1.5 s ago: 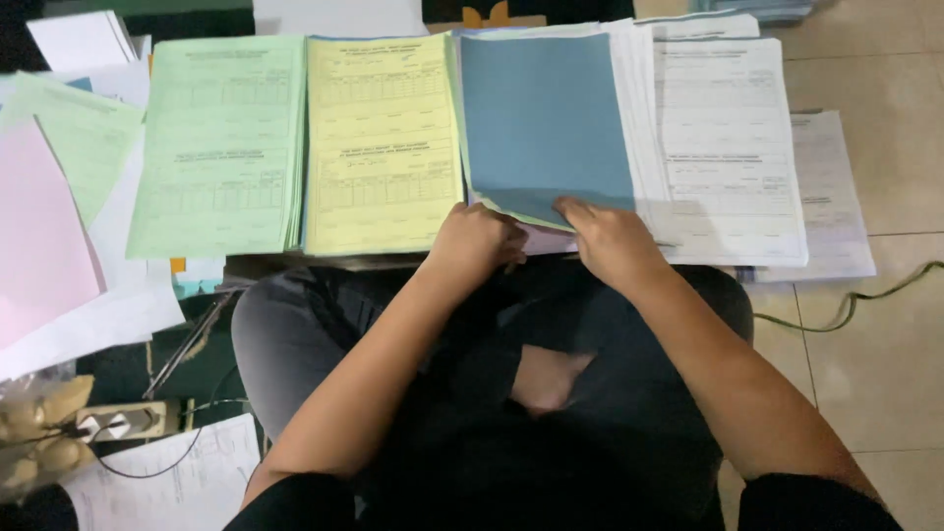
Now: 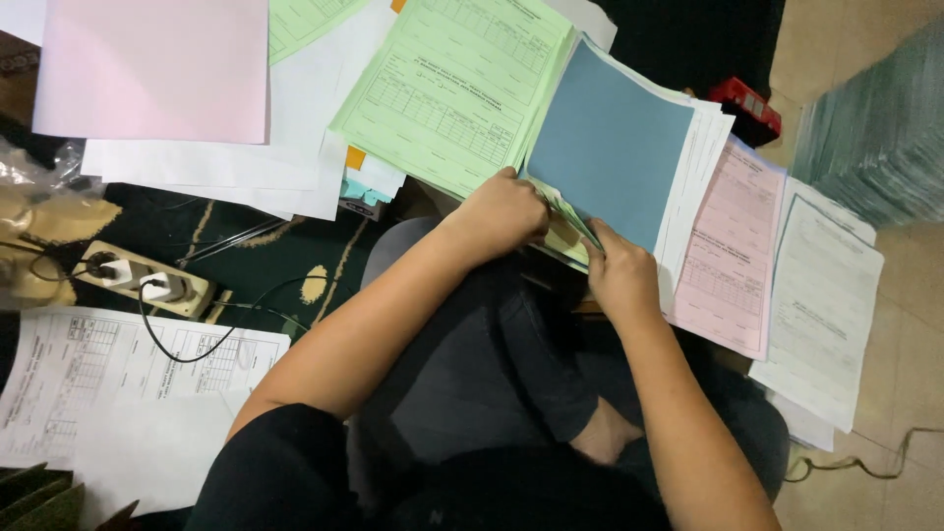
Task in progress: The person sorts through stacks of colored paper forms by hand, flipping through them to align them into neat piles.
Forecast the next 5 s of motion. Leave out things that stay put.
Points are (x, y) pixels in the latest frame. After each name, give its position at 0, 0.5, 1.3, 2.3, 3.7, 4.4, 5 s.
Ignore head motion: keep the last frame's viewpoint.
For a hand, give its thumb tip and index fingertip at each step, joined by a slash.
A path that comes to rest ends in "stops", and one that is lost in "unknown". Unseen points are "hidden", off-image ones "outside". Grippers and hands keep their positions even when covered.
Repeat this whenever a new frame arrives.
bundle of forms with blue cover: (619, 155) (618, 152) (620, 155) (682, 131) outside (891, 344) (936, 334)
left hand: (541, 239)/(529, 226) (541, 238)/(527, 224) (547, 215)/(544, 224) (437, 137)/(427, 102) (792, 420)/(797, 401) (798, 407)/(795, 404) (770, 366)/(775, 339)
right hand: (590, 242)/(595, 224) (576, 260)/(586, 228) (582, 241)/(585, 223) (711, 178)/(720, 178) outside (865, 426)/(850, 406) (939, 407)/outside

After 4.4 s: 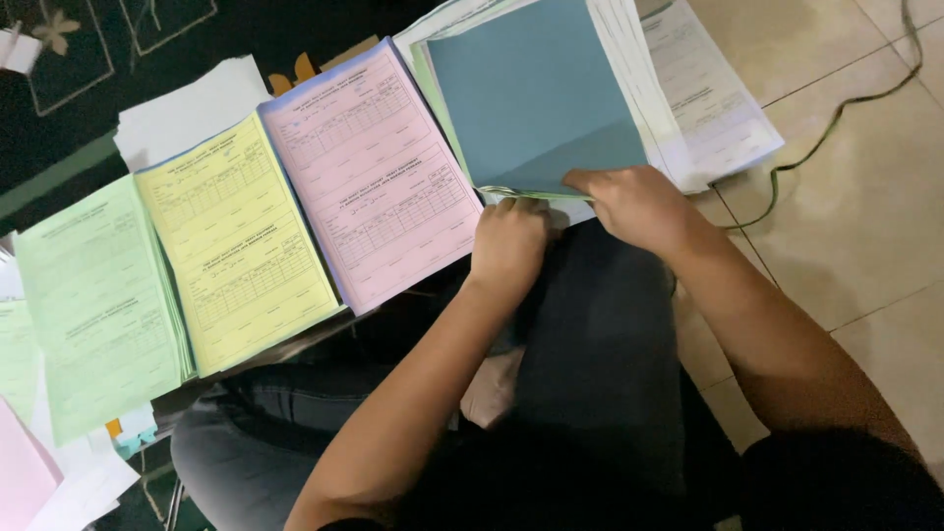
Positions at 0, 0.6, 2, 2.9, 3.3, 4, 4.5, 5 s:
bundle of forms with blue cover: (543, 96) (544, 58) (200, 218) outside (44, 312) (508, 59) (578, 85) (570, 71)
left hand: (539, 225)/(539, 223) (451, 241)/(431, 219) (256, 329)/(247, 323) (101, 404)/(93, 391) (33, 416)/(39, 415) (579, 245)/(558, 223) (568, 240)/(560, 221) (509, 214)/(499, 189)
right hand: (592, 189)/(571, 182) (611, 118)/(610, 90) (275, 283)/(255, 269) (55, 300)/(57, 297) (127, 381)/(117, 354) (605, 26)/(553, 10) (622, 184)/(604, 172) (647, 125)/(647, 106)

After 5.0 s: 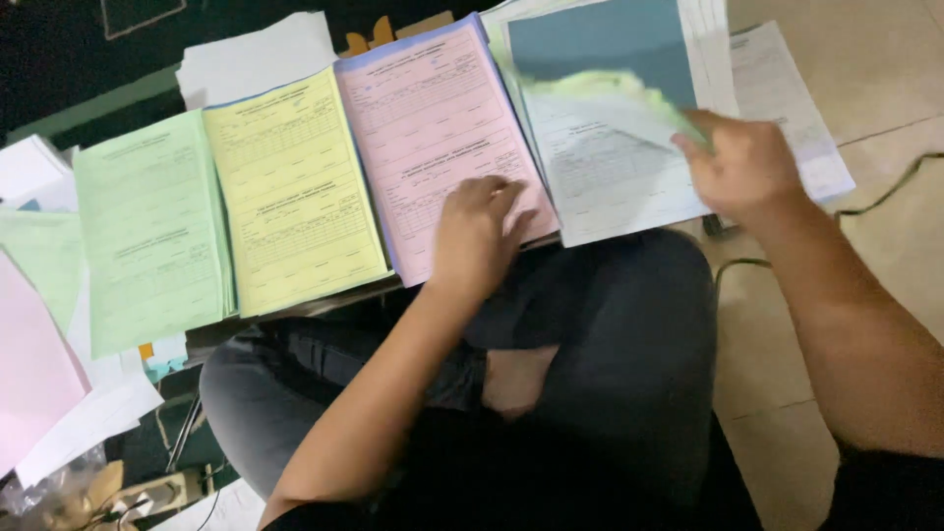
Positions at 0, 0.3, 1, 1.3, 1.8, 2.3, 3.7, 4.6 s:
bundle of forms with blue cover: (612, 81) (426, 85) (302, 77) (286, 175) (234, 103) (113, 242) (654, 86) (661, 79)
left hand: (531, 215)/(524, 189) (451, 270)/(443, 241) (318, 294)/(288, 265) (323, 278)/(314, 276) (184, 323)/(160, 297) (104, 344)/(110, 355) (605, 220)/(611, 230) (651, 201)/(646, 209)
right hand: (682, 143)/(685, 124) (486, 140)/(467, 125) (349, 76)/(333, 54) (340, 255)/(319, 241) (258, 91)/(272, 84) (166, 333)/(161, 296) (701, 201)/(666, 172) (685, 210)/(673, 177)

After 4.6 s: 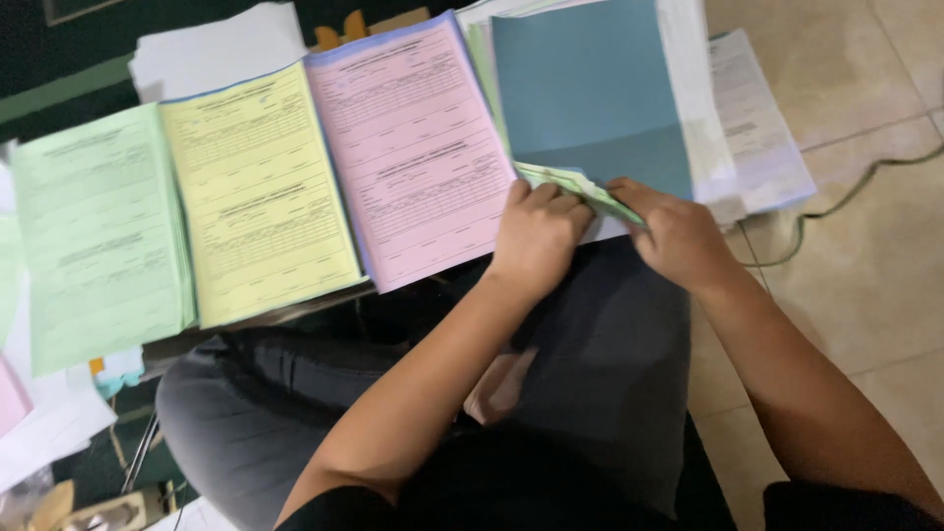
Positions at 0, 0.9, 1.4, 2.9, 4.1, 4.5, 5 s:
bundle of forms with blue cover: (597, 103) (402, 134) (401, 130) (230, 189) (226, 216) (239, 208) (216, 217)
left hand: (588, 214)/(583, 221) (429, 265)/(417, 260) (408, 255)/(412, 260) (256, 301)/(250, 306) (241, 293)/(214, 285) (222, 302)/(190, 284) (207, 301)/(172, 301)
right hand: (621, 223)/(611, 193) (463, 228)/(439, 212) (476, 221)/(452, 203) (299, 270)/(295, 253) (282, 303)/(295, 265) (335, 265)/(359, 251) (320, 271)/(341, 265)

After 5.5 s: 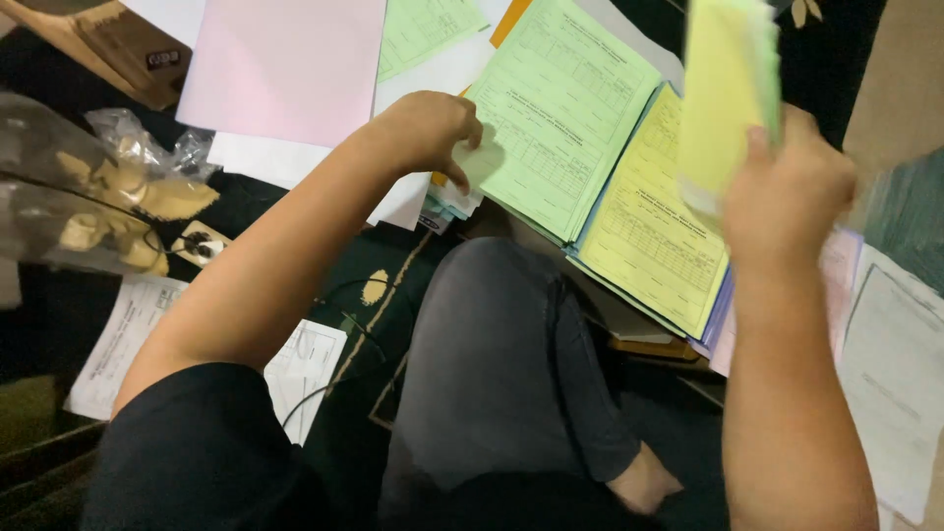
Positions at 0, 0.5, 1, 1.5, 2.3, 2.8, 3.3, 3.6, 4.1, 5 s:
bundle of forms with blue cover: (730, 103) (579, 102) (573, 93) (623, 91) (932, 389) (934, 396) (838, 296) (817, 288) (818, 298) (702, 206)
left hand: (457, 197)/(465, 149) (464, 159)/(471, 154) (468, 146)/(475, 149) (588, 209)/(613, 185) (824, 447)/(815, 441) (868, 426)/(883, 415) (728, 375)/(727, 364) (716, 358)/(707, 358) (761, 352)/(768, 342) (603, 292)/(601, 274)
right hand: (765, 136)/(775, 114) (529, 174)/(532, 170) (533, 167)/(537, 175) (623, 158)/(627, 162) (914, 482)/(903, 449) (916, 477)/(917, 450) (816, 379)/(800, 358) (787, 387)/(782, 354) (802, 383)/(816, 372) (681, 284)/(688, 286)

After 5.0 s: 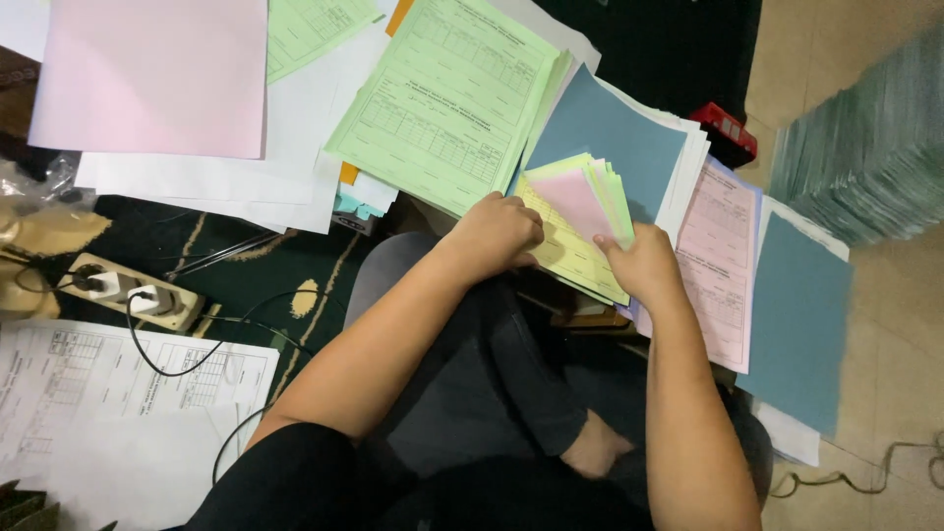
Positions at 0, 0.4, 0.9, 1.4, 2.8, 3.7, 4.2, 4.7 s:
bundle of forms with blue cover: (612, 170) (610, 174) (632, 177) (639, 180) (635, 185) hidden hidden outside
single pink form: hidden hidden hidden hidden hidden (614, 172) (720, 268) (722, 263)
left hand: (533, 263)/(530, 245) (541, 252)/(549, 232) (593, 228)/(550, 208) (589, 219)/(560, 193) (553, 194)/(529, 186) (567, 221)/(566, 203) (654, 285)/(646, 259) (652, 336)/(663, 321)
right hand: (604, 245)/(613, 247) (606, 248)/(612, 253) (599, 245)/(611, 278) (609, 241)/(622, 284) (595, 265)/(607, 248) unknown

